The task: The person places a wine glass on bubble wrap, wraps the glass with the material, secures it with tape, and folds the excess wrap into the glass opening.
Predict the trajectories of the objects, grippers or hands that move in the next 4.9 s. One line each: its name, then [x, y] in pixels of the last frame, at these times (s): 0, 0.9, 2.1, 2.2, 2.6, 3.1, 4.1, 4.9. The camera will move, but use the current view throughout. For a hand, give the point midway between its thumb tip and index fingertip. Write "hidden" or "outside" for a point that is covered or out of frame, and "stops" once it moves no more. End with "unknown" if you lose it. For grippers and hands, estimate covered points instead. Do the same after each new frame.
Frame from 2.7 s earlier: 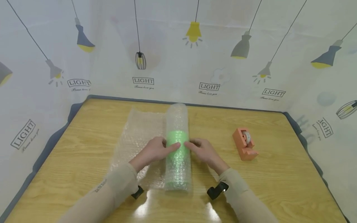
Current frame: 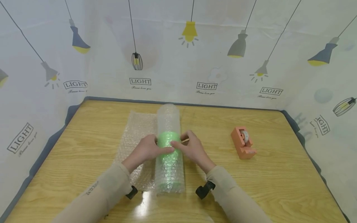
green wine glass: [169, 155] [176, 156] [173, 156] [172, 157] [171, 157] [168, 157] [164, 157] [162, 157]
clear bubble wrap sheet: [161, 150] [168, 152] [166, 152] [166, 152] [164, 153] [162, 153] [159, 154] [157, 153]
left hand: [167, 145] [172, 146] [167, 139] [168, 140] [166, 142] [161, 144] [156, 146] [157, 146]
right hand: [177, 139] [182, 139] [180, 140] [180, 140] [178, 140] [176, 139] [171, 141] [168, 141]

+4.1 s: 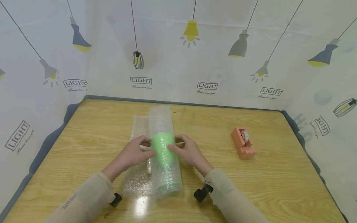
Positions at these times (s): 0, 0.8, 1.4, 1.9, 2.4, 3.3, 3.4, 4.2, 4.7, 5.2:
green wine glass: [165, 157] [162, 157] [162, 157] [159, 158] [158, 158] [153, 159] [153, 159] [148, 159] [151, 160] [155, 159]
clear bubble wrap sheet: [160, 153] [158, 152] [157, 153] [155, 153] [154, 153] [151, 154] [150, 154] [147, 154] [151, 155] [156, 155]
left hand: [157, 146] [158, 146] [157, 145] [155, 146] [151, 143] [152, 147] [152, 147] [148, 146] [149, 148] [154, 149]
right hand: [171, 140] [168, 141] [169, 140] [168, 141] [166, 142] [160, 143] [159, 143] [159, 141] [160, 140] [166, 140]

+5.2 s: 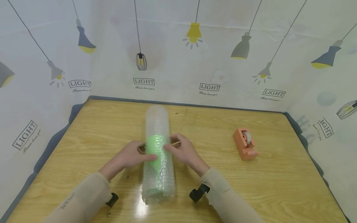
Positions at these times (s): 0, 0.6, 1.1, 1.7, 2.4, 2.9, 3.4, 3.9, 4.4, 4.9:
green wine glass: [157, 159] [156, 160] [156, 160] [164, 159] [168, 158] [169, 159] [170, 160] [171, 160] [171, 161] [167, 162]
clear bubble wrap sheet: [158, 155] [156, 155] [156, 155] [164, 153] [168, 153] [170, 153] [170, 154] [171, 154] [171, 155] [167, 156]
left hand: [156, 149] [152, 149] [150, 145] [161, 143] [168, 143] [170, 146] [167, 145] [169, 146] [171, 148] [162, 145]
right hand: [168, 140] [167, 141] [165, 142] [171, 140] [177, 138] [181, 138] [185, 139] [185, 139] [185, 139] [181, 141]

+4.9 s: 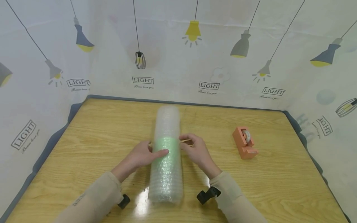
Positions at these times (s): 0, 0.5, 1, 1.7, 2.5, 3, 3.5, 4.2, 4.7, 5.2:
green wine glass: [166, 161] [163, 161] [166, 160] [173, 160] stops
clear bubble wrap sheet: [166, 155] [163, 155] [166, 154] [173, 154] stops
left hand: [161, 144] [158, 142] [161, 142] [169, 145] [173, 141] [176, 142] stops
right hand: [180, 140] [175, 143] [176, 141] [179, 140] [175, 141] [175, 140] [180, 140] [209, 137] [244, 137] [250, 144]

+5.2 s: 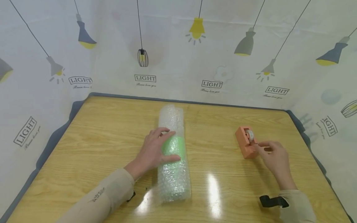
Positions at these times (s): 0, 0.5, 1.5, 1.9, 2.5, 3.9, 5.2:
piece of clear tape: hidden hidden hidden hidden [254, 147] [253, 154] [253, 155]
right hand: [253, 143] [247, 147] [250, 141] [249, 143] [253, 144] [251, 154] [252, 156]

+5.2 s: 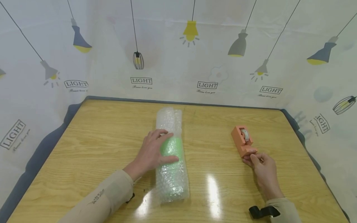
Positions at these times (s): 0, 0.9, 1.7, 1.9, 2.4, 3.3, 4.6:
piece of clear tape: [249, 154] [248, 155] [223, 155] [218, 153] [206, 150] [180, 147] [174, 148]
right hand: [248, 155] [244, 156] [220, 152] [216, 151] [205, 149] [181, 147] [176, 147]

